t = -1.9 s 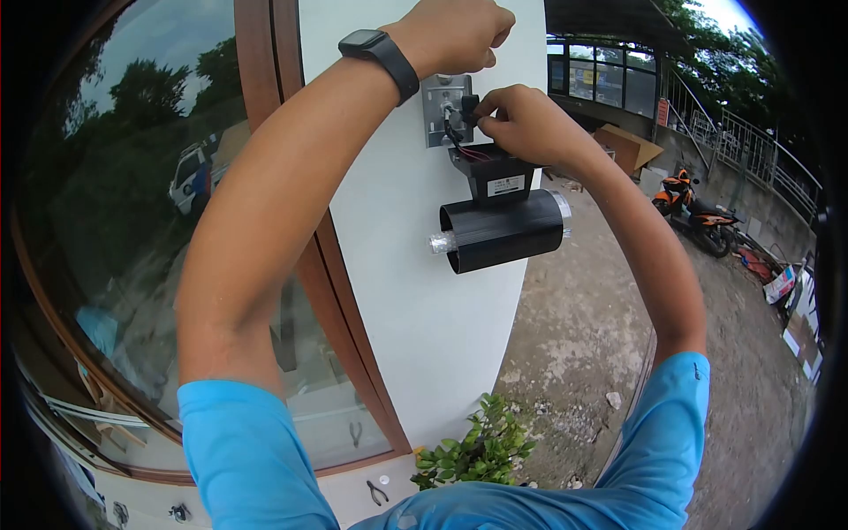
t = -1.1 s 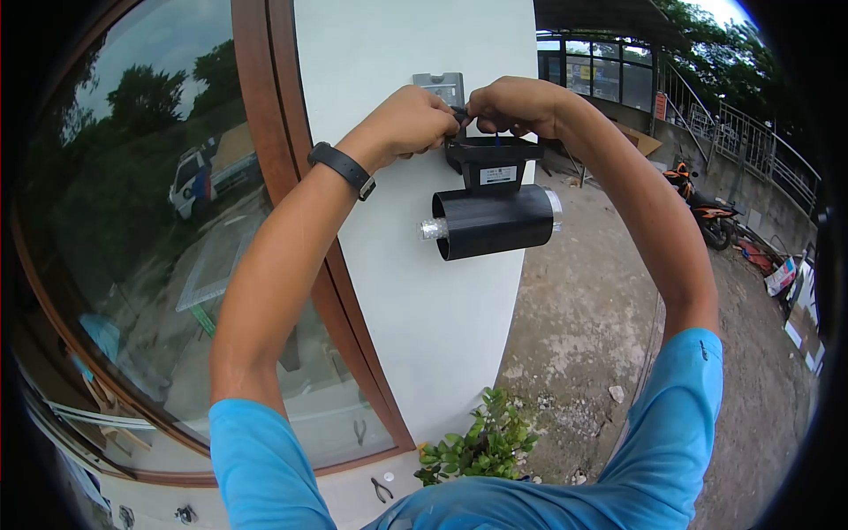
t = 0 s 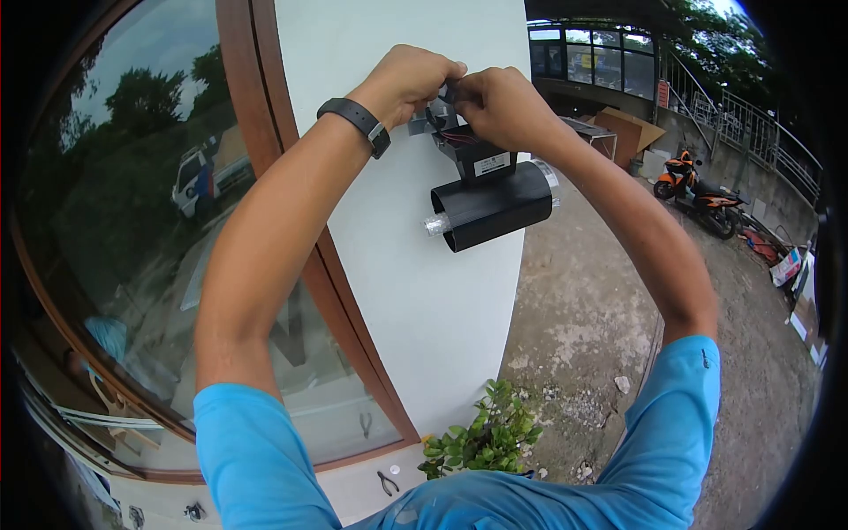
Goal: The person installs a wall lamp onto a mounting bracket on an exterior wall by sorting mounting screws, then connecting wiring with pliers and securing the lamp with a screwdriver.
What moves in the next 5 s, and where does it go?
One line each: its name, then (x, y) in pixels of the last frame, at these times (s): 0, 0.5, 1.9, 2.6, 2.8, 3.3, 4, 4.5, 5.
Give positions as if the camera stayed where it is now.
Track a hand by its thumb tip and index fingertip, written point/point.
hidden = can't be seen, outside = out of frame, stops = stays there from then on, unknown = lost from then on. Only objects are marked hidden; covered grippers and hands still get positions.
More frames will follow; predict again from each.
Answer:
strip of black electrical tape: (450, 93) (469, 94) (432, 139) (419, 128) (449, 99) (451, 108) (450, 105) (434, 94) (446, 105)
left hand: (466, 64)/(457, 81) (470, 45)/(461, 77) (439, 110)/(432, 108) (428, 94)/(413, 111) (455, 65)/(448, 81) (451, 80)/(440, 83) (450, 112)/(445, 122) (431, 75)/(426, 87) (429, 64)/(435, 79)

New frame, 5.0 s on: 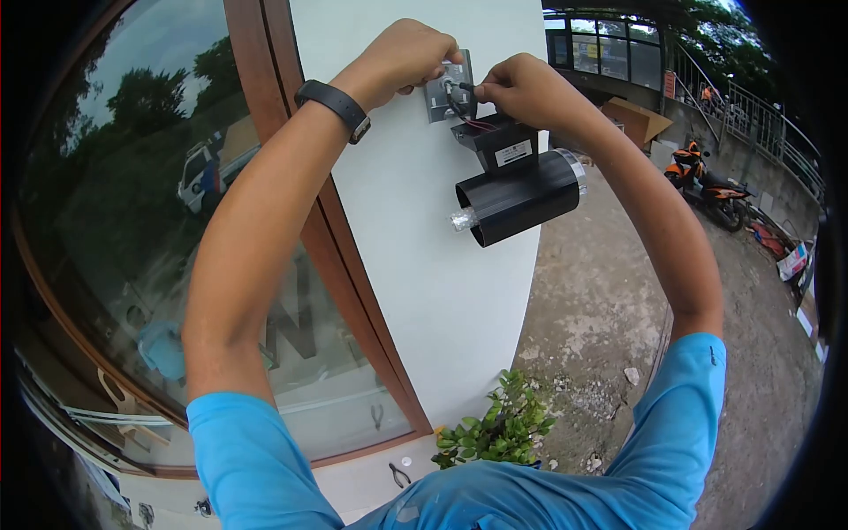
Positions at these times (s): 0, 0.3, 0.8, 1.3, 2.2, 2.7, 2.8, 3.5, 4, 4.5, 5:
left hand: (451, 54)/(456, 69) (465, 91)/(465, 90) (474, 102)/(454, 106) (448, 98)/(444, 110) (453, 105)/(446, 122) (462, 69)/(464, 76) (465, 80)/(464, 88) (455, 97)/(443, 89) (468, 109)/(453, 101) (451, 80)/(448, 76) (444, 86)/(457, 78)

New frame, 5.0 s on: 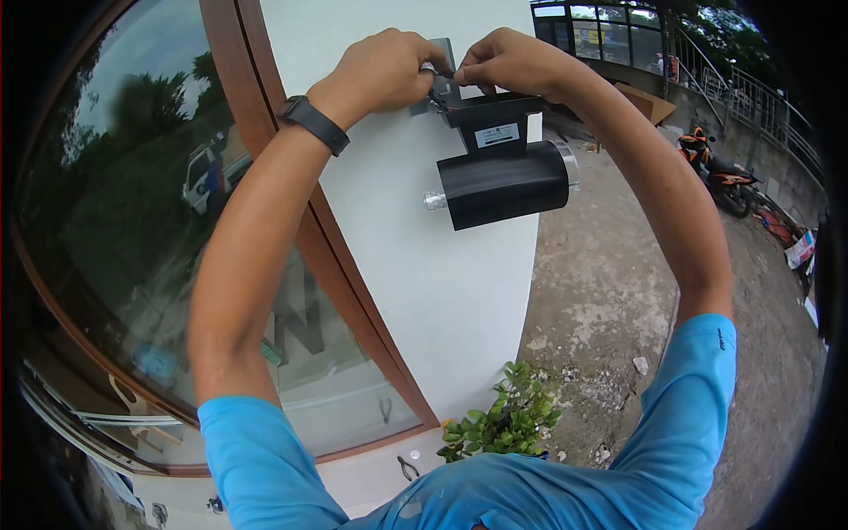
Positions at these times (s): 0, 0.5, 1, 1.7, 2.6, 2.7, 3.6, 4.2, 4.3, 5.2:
black cylindrical wall lamp: (502, 176) (499, 178) (499, 180) (485, 186) (443, 191) (432, 170) (357, 130) (372, 107) (360, 111) (457, 172)
left hand: (422, 74)/(436, 65) (427, 84)/(424, 62) (431, 65)/(431, 53) (464, 245)/(410, 215) (483, 229)/(410, 190) (454, 202)/(390, 170) (321, 128)/(327, 108) (359, 80)/(337, 78) (345, 89)/(328, 85) (513, 198)/(431, 149)
right hand: (459, 79)/(473, 86) (459, 78)/(473, 89) (456, 81)/(472, 92) (515, 86)/(524, 62) (510, 192)/(454, 198) (497, 195)/(439, 214) (452, 77)/(449, 68) (452, 81)/(454, 70) (451, 75)/(454, 66) (427, 229)/(486, 147)

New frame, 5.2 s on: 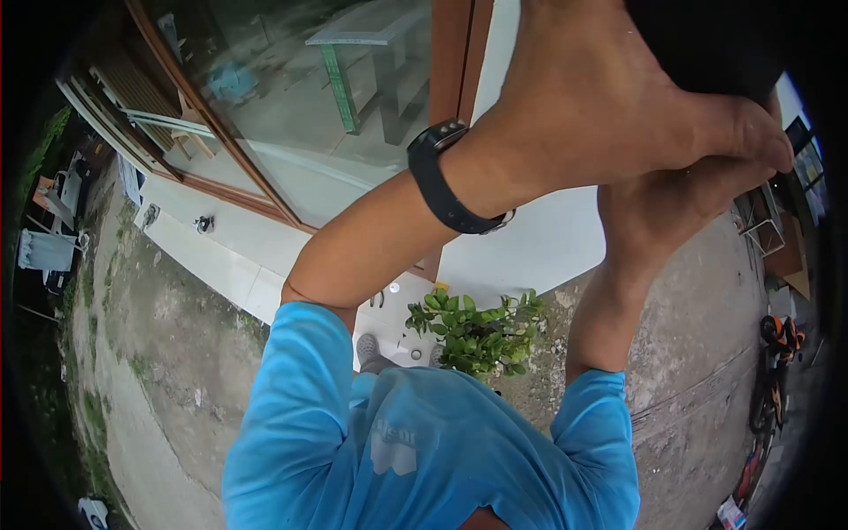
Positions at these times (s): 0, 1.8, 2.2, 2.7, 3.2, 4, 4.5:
needle-nose pliers: hidden hidden (384, 304) (431, 279) (454, 192) (364, 135) (377, 304)

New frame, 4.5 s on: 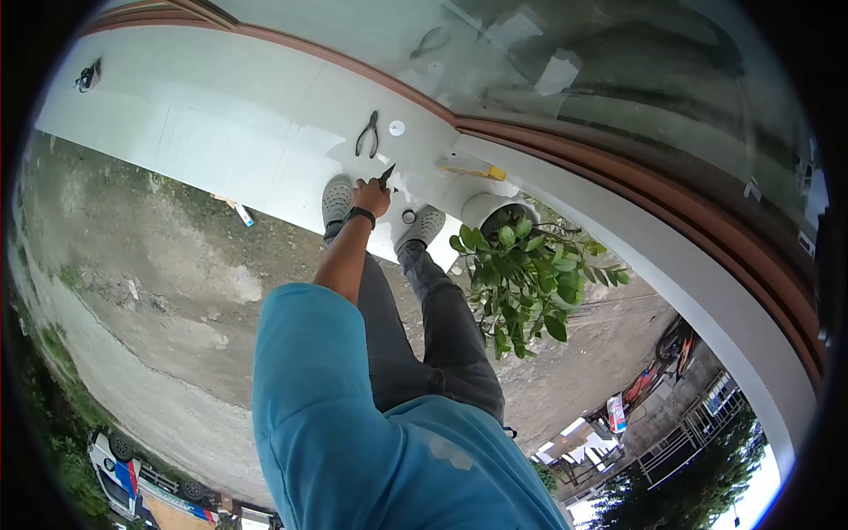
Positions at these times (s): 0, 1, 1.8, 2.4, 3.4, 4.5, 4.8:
needle-nose pliers: (384, 179) (415, 170) stops

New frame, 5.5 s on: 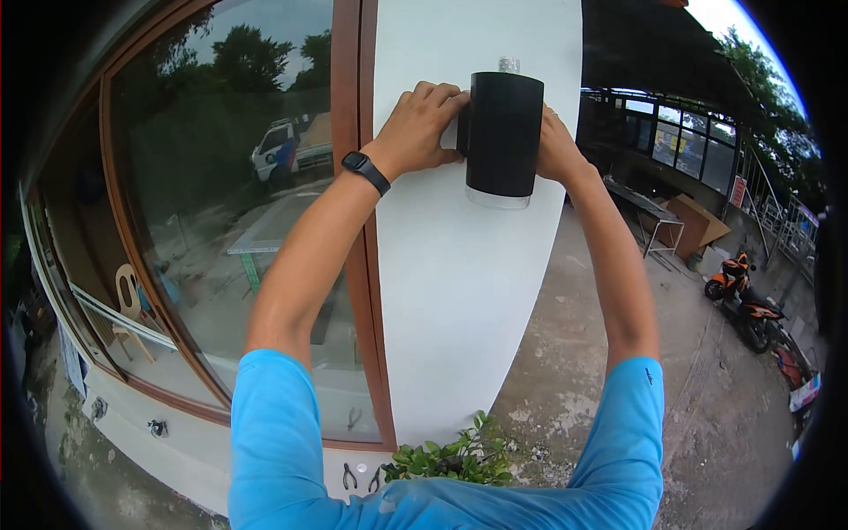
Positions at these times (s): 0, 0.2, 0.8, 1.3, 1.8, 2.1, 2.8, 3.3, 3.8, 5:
black cylindrical wall lamp: (502, 135) (509, 137) (521, 142) (508, 142) (486, 134) (486, 132) (491, 128) (497, 129) (495, 128) (552, 169)
left hand: (455, 151)/(467, 98) (454, 155)/(463, 100) (458, 156)/(471, 102) (476, 161)/(474, 108) (463, 146)/(475, 104) (465, 146)/(476, 103) (461, 147)/(470, 101) (453, 139)/(465, 103) (448, 138)/(461, 102) (485, 174)/(482, 151)
right hand: (509, 144)/(501, 108) (500, 146)/(489, 115) (503, 159)/(495, 128) (509, 147)/(497, 110) (513, 149)/(509, 101) (510, 156)/(508, 103) (518, 152)/(516, 102) (489, 129)/(532, 118) (488, 126)/(529, 121) (585, 169)/(558, 153)

